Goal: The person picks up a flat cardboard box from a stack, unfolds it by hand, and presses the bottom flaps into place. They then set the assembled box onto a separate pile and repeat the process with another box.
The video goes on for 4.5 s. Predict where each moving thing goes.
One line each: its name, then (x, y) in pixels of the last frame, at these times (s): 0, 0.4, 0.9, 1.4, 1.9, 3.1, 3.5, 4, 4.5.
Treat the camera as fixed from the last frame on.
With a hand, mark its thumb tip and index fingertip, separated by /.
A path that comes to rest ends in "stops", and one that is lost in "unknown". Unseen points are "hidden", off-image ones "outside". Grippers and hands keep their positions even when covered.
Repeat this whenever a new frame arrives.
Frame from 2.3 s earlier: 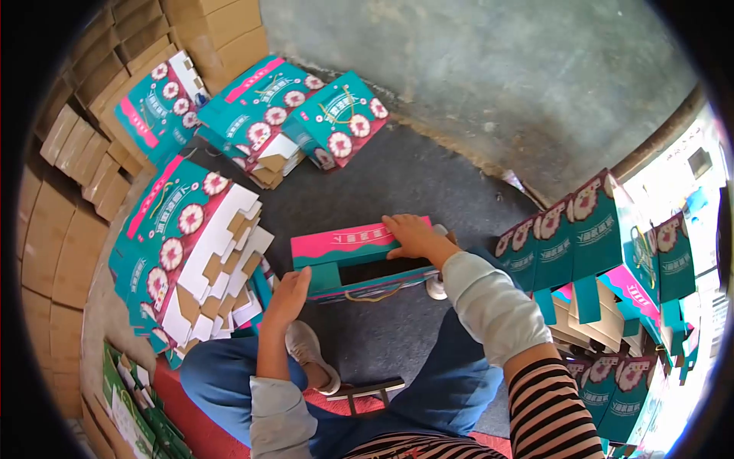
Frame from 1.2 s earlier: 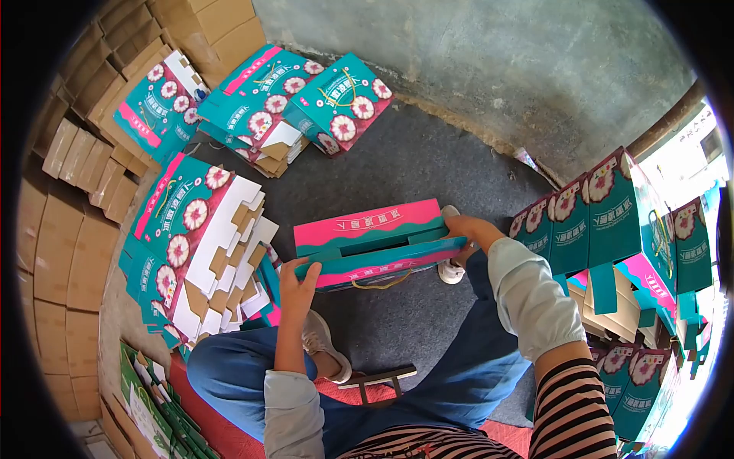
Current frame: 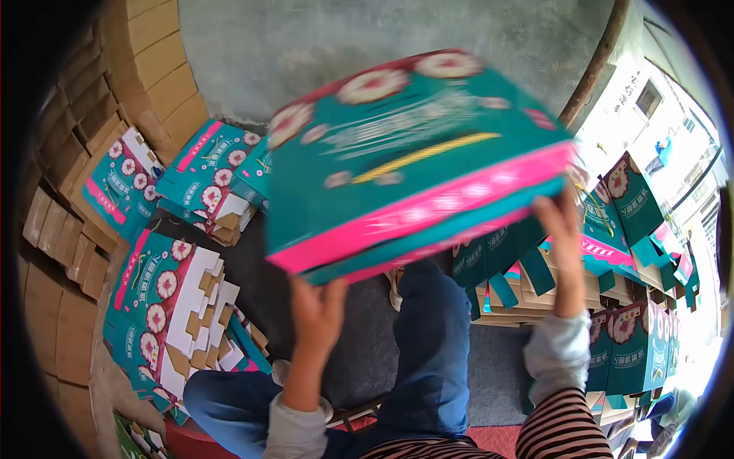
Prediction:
teal and pink gift box: (413, 166) (596, 191) (605, 191) (598, 192) (598, 192) (598, 192) (598, 192) (606, 180) (599, 191)
stack of assembled teal gift boxes: (510, 258) (510, 258) (510, 258) (510, 258) (510, 258) (510, 258) (510, 258) (518, 250) (510, 243)
left hand: (338, 275)/(313, 246) (578, 252)/(570, 198) (583, 244)/(571, 195) (468, 314)/(470, 286) (448, 309)/(451, 293) (423, 306)/(424, 293) (430, 304)/(429, 290) (428, 304)/(428, 288) (421, 251)/(420, 239)
right hand: (539, 196)/(546, 164) (655, 259)/(649, 246) (656, 255)/(656, 251) (495, 336)/(495, 321) (432, 253)/(433, 247) (446, 296)/(443, 304) (449, 294)/(446, 300) (493, 323)/(485, 320) (498, 294)/(488, 289)

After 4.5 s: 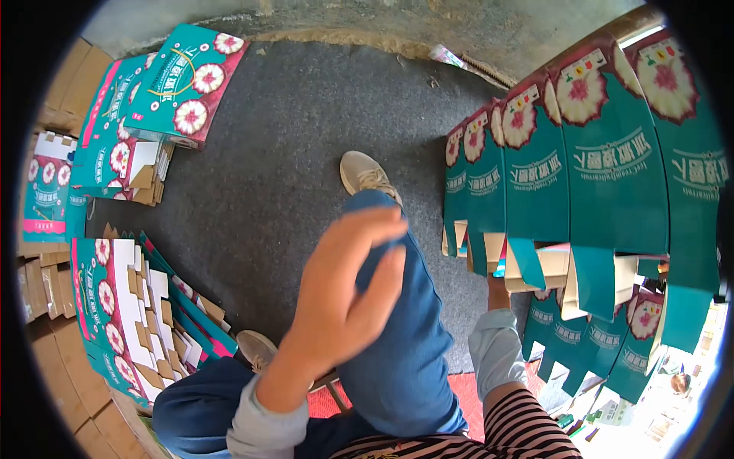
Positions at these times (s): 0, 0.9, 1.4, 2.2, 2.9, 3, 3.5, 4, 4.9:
teal and pink gift box: (694, 172) hidden hidden (661, 386) (644, 414) (644, 414) (643, 426) (658, 412) hidden
stack of assembled teal gift boxes: (550, 184) (533, 165) (540, 259) (583, 340) (563, 356) (563, 356) (546, 355) (556, 349) (552, 329)
left hand: (400, 261)/(397, 229) (479, 136)/(472, 126) (444, 234)/(447, 195) (493, 301)/(495, 286) (493, 281)/(494, 235) (461, 310)/(461, 254) (324, 418)/(318, 383) (276, 398)/(253, 359) (259, 457)/(216, 455)
right hand: (514, 240)/(500, 230) (490, 267)/(476, 262) (468, 301)/(454, 295) (397, 347)/(385, 342) (436, 377)/(428, 377) (436, 379)/(428, 379) (456, 283)/(466, 281) (456, 306)/(467, 300) (453, 286)/(454, 286)

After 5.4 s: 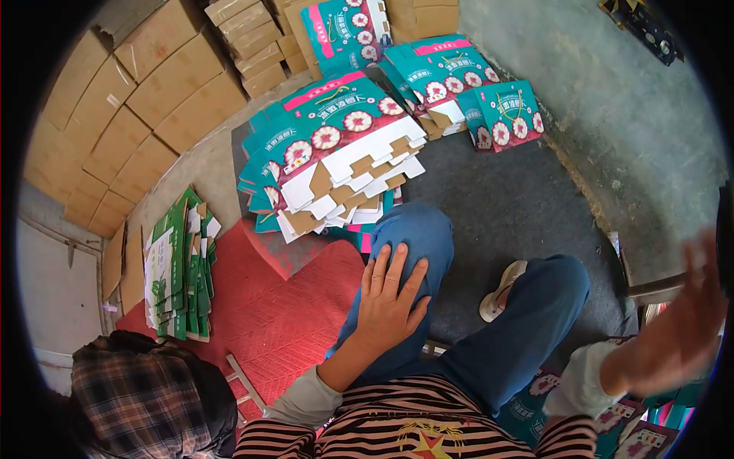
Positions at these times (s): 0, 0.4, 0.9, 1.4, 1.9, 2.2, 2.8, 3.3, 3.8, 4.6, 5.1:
teal and pink gift box: (335, 135) (335, 135) (335, 135) (337, 133) (335, 125) (374, 70) (495, 213) (513, 222) (524, 221) (503, 224) (494, 222)
left hand: (424, 299)/(423, 261) (389, 309)/(381, 273) (322, 231)/(313, 220) (345, 183)/(328, 155) (332, 161)/(333, 150) (365, 46)/(356, 46) (493, 210)/(489, 196) (492, 222)/(498, 193) (473, 271)/(494, 248) (490, 286)/(487, 257) (482, 277)/(484, 247)

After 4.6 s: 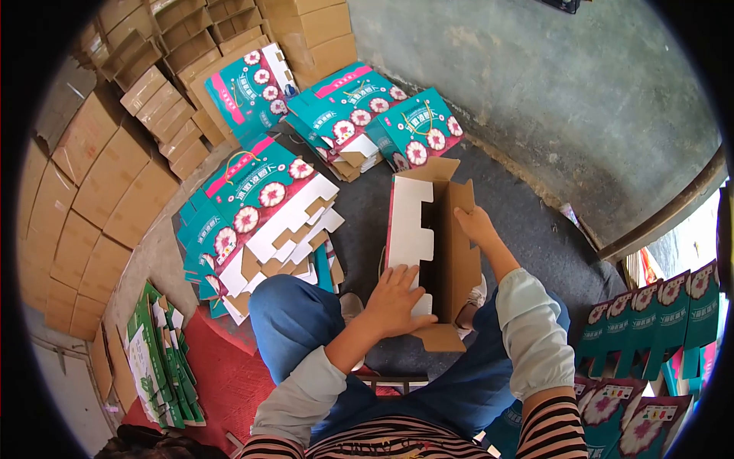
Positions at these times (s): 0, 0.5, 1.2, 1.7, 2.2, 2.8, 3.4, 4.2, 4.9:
teal and pink gift box: (434, 247) (432, 250) (448, 260) (440, 259) (441, 242) (419, 256) (437, 252) (434, 279) (415, 278)
left hand: (432, 317)/(422, 289) (422, 310)/(414, 281) (420, 329)/(427, 304) (402, 290)/(389, 269) (420, 304)/(407, 273) (419, 306)/(405, 281) (341, 258)/(369, 277) (339, 278)/(353, 273) (387, 289)/(372, 288)
right hand: (456, 208)/(456, 208) (454, 211)/(453, 209) (528, 192)/(517, 195) (493, 205)/(484, 220) (464, 278)/(456, 237) (464, 281)/(457, 251) (489, 199)/(477, 220) (499, 213)/(487, 220) (454, 262)/(457, 258)

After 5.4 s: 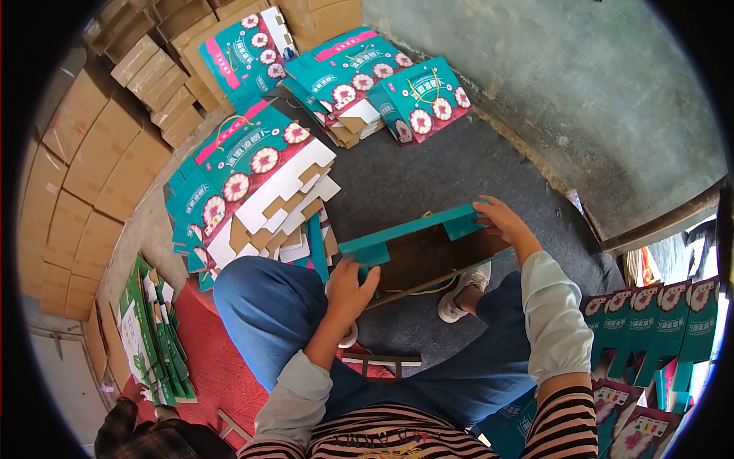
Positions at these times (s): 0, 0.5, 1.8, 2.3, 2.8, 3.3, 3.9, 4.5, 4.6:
teal and pink gift box: (422, 255) (422, 256) (414, 255) (420, 249) (483, 209) (550, 260) (561, 261) (569, 261) (578, 266)
left hand: (374, 271)/(362, 268) (349, 282)/(348, 277) (370, 278)/(336, 244) (340, 258)/(336, 251) (435, 219)/(419, 198) (515, 274)/(508, 250) (506, 277)/(512, 260) (383, 316)/(382, 275) (291, 295)/(281, 263)
right hand: (473, 201)/(479, 198) (465, 243)/(461, 210) (460, 255)/(464, 249) (464, 236)/(483, 209) (529, 223)/(540, 207) (557, 320)/(563, 321) (527, 274)/(549, 263) (546, 271)/(560, 257) (542, 251)/(547, 234)

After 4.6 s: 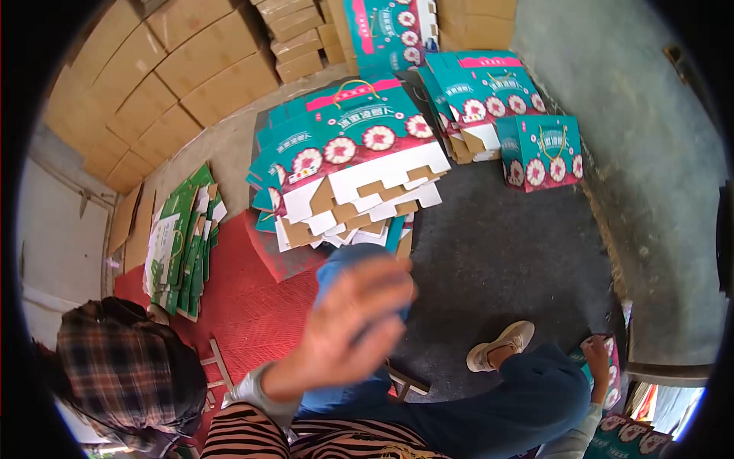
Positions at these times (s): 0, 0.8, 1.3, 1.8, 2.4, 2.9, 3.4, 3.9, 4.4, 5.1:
teal and pink gift box: (353, 143) (356, 146) (358, 136) (421, 200) (539, 260) (533, 278) (526, 279) (515, 285) (522, 277) (520, 271)
left hand: (397, 318)/(408, 286) (348, 210)/(338, 174) (334, 184)/(342, 167) (440, 208)/(456, 200) (547, 388)/(587, 344) (504, 296)/(514, 284) (480, 288)/(483, 286) (485, 300)/(489, 280) (509, 275)/(493, 250) (526, 300)/(517, 281)
right hand: (584, 349)/(595, 336) (504, 333)/(505, 302) (497, 329)/(499, 297) (509, 272)/(532, 223) (593, 276)/(584, 275) (550, 308)/(545, 301) (582, 309)/(587, 302) (586, 322)/(597, 324) (596, 313)/(604, 316) (578, 263)/(580, 263)

